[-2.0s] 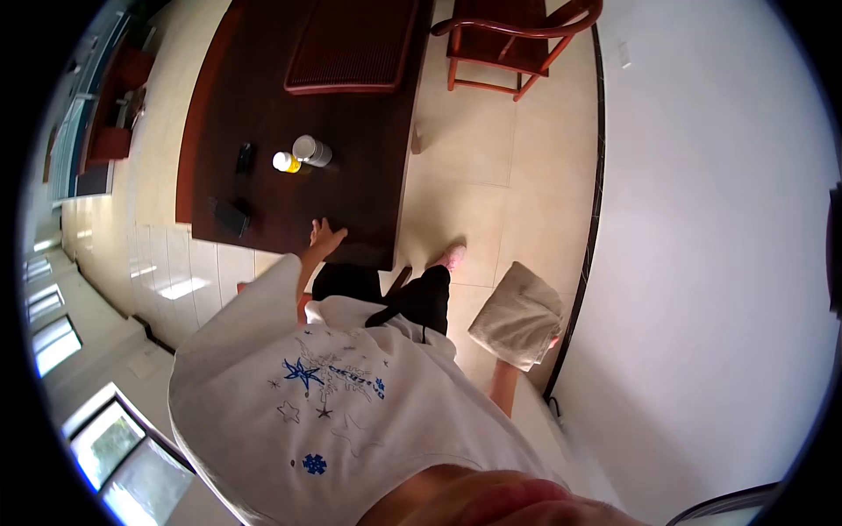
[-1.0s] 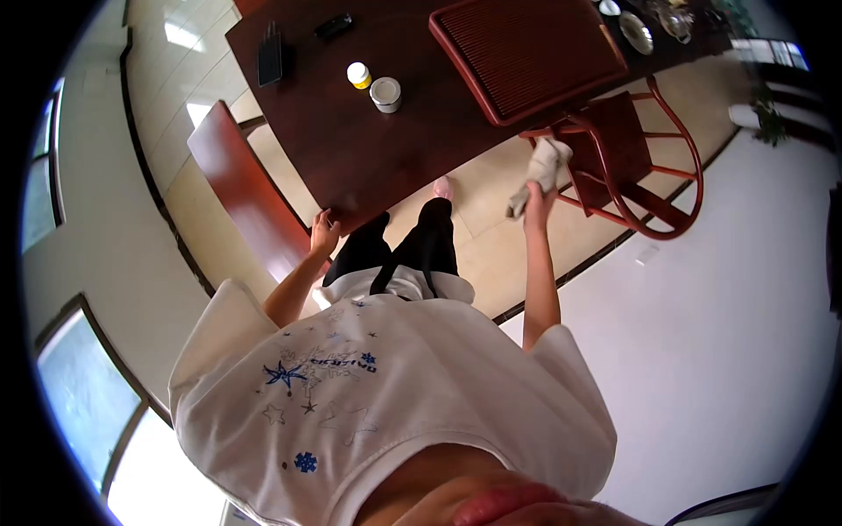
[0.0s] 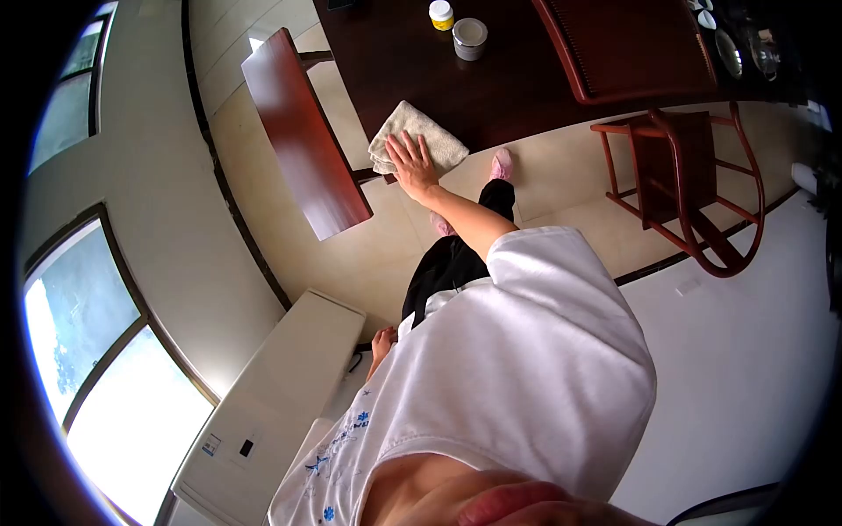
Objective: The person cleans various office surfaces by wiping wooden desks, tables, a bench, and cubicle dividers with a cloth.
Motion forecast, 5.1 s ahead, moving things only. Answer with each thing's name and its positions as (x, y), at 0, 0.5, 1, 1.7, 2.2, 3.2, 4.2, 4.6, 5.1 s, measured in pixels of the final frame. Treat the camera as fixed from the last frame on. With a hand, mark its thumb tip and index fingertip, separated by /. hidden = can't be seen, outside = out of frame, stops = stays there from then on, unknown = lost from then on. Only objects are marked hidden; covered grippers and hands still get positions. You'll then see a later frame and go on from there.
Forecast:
beige cleaning cloth: (417, 143) (453, 135) (382, 82) (380, 78) (351, 54) (405, 150) (403, 61) (507, 92) outside
left hand: (389, 327)/(392, 323) (374, 203)/(373, 195) (360, 159)/(373, 165) (361, 155)/(375, 161) (359, 159)/(372, 165) (349, 174)/(374, 167) (359, 142)/(367, 152) stops
right hand: (394, 174)/(387, 142) (439, 173)/(424, 139) (359, 107)/(344, 75) (407, 142)/(411, 112) (328, 74)/(324, 42) (397, 185)/(388, 151) (390, 74)/(396, 51) (503, 89)/(516, 71) outside

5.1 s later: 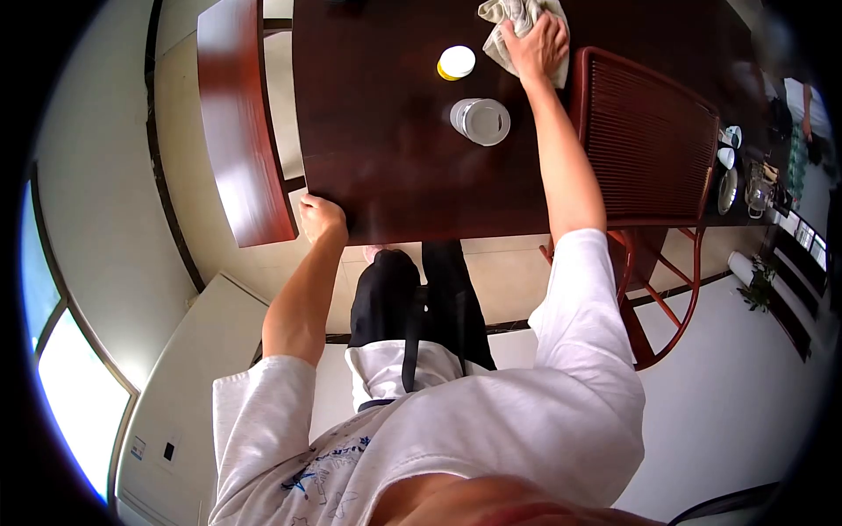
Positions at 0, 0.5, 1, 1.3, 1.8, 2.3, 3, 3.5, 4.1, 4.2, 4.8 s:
beige cleaning cloth: (528, 37) (533, 114) (485, 236) (385, 309) (273, 308) (110, 358) (118, 331) (125, 312) (143, 298) (156, 299) (238, 204)
left hand: (303, 195)/(309, 200) (301, 198)/(311, 206) (344, 345)/(345, 340) (348, 414)/(344, 417) (279, 382)/(283, 377) (210, 357)/(215, 353) (168, 320)/(172, 319) (116, 267)/(121, 266) (133, 152)/(130, 155) (148, 137)/(149, 139) (202, 49)/(201, 29)
right hand: (508, 21)/(542, 11) (506, 123)/(537, 107) (466, 258)/(490, 238) (388, 340)/(393, 325) (268, 323)/(275, 315) (104, 369)/(101, 372) unknown

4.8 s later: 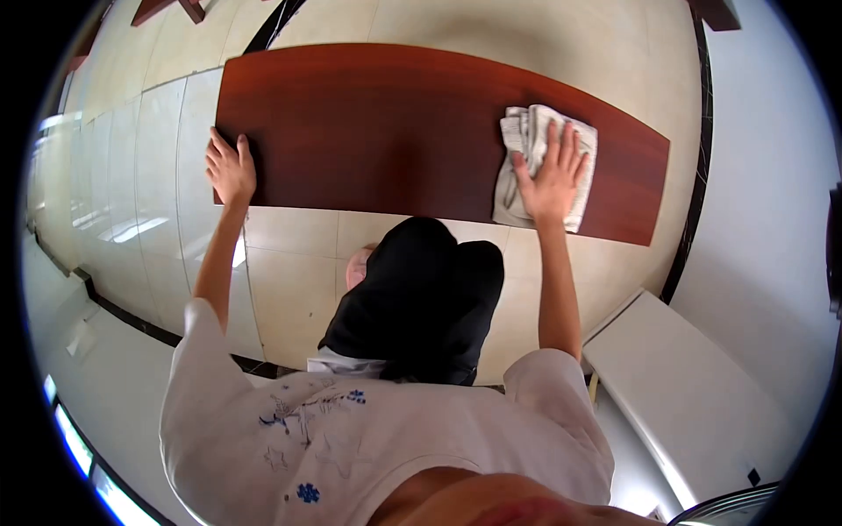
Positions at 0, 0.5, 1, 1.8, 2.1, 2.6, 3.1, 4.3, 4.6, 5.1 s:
beige cleaning cloth: (545, 167) (530, 165) (376, 172) (519, 195) (459, 191) (236, 170) (261, 129) (268, 111) (254, 123) (273, 107)
left hand: (242, 136)/(211, 130) (228, 144)/(208, 135) (232, 145)/(216, 134) (204, 176)/(213, 165) (208, 177)/(227, 158) (204, 192)/(225, 162) (211, 146)/(213, 136) (235, 151)/(217, 158) stops
right hand: (514, 154)/(557, 122) (508, 149)/(553, 124) (325, 179)/(358, 124) (514, 185)/(550, 161) (433, 183)/(476, 150) (202, 200)/(201, 160) (235, 127)/(245, 85) (250, 109)/(248, 72) (263, 104)/(229, 91) (230, 121)/(224, 84)

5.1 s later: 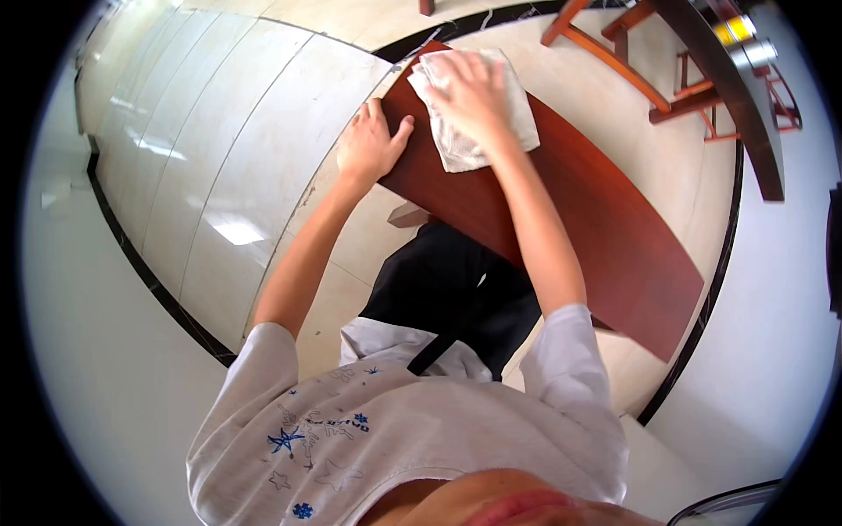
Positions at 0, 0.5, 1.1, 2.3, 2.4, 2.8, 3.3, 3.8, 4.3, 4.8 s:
beige cleaning cloth: (474, 109) (556, 153) (681, 321) (585, 249) (527, 212) (475, 192) (584, 294) (390, 167) (389, 162) (594, 282)
left hand: (409, 117)/(375, 106) (406, 118)/(378, 98) (383, 102)/(356, 89) (409, 111)/(374, 106) (406, 107)/(377, 107) (364, 101)/(363, 107) (342, 104)/(377, 112) (322, 134)/(357, 120) (369, 223)/(378, 219) (394, 129)/(361, 129)
right hand: (425, 90)/(440, 55) (533, 120)/(564, 98) (695, 300)/(707, 302) (546, 229)/(593, 205) (480, 203)/(526, 165) (431, 206)/(462, 161) (562, 300)/(587, 264) (349, 192)/(348, 142) (359, 188)/(344, 146) (576, 293)/(595, 261)

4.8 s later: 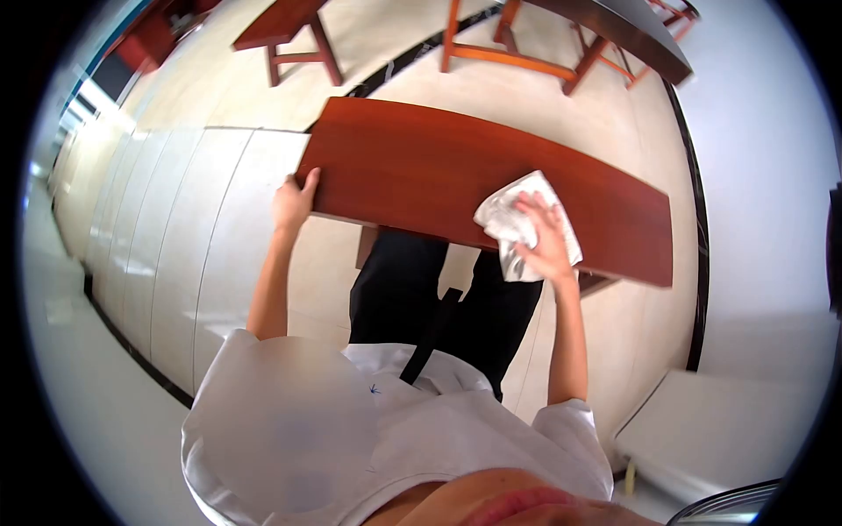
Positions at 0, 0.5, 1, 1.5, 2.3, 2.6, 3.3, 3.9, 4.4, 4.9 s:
beige cleaning cloth: (528, 226) (571, 233) (563, 221) (571, 216) hidden hidden hidden hidden hidden hidden
left hand: (316, 170)/(296, 182) (304, 170)/(299, 184) (295, 174)/(296, 189) (305, 177)/(292, 178) (86, 411)/(103, 418) unknown
right hand: (517, 245)/(517, 207) (556, 247)/(566, 211) (559, 242)/(559, 201) (555, 232)/(565, 195) unknown

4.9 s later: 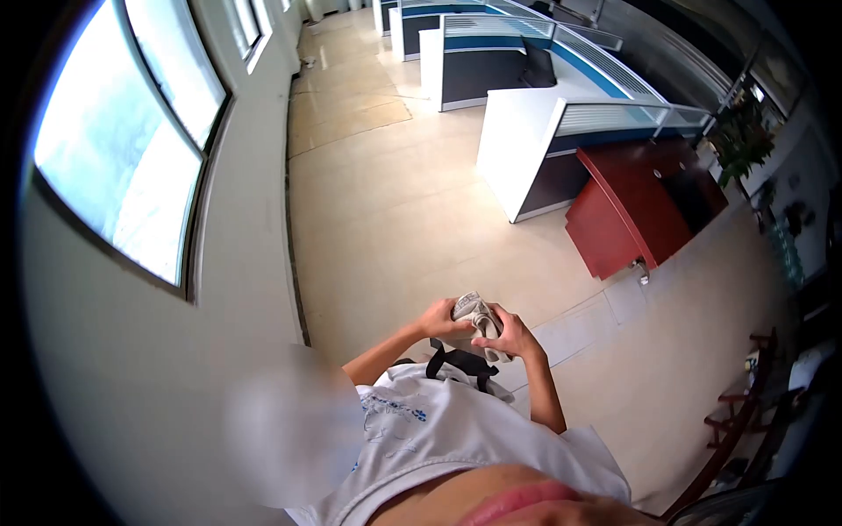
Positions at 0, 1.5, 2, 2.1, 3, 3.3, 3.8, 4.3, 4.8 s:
beige cleaning cloth: (480, 322) (583, 103) (603, 106) (605, 106) (575, 111) (532, 116) (561, 83) (589, 103) (621, 106)
left hand: (472, 326)/(469, 310) (583, 92)/(582, 93) (600, 95)/(601, 100) (603, 93)/(603, 100) (576, 96)/(578, 106) (534, 101)/(534, 112) (563, 73)/(562, 74) (590, 90)/(585, 95) (620, 92)/(615, 97)
right hand: (476, 340)/(486, 310) (598, 100)/(600, 112) (619, 104)/(619, 111) (621, 102)/(622, 110) (591, 109)/(585, 128) (545, 119)/(540, 127) (568, 78)/(576, 88) (600, 96)/(604, 109) (632, 101)/(631, 110)

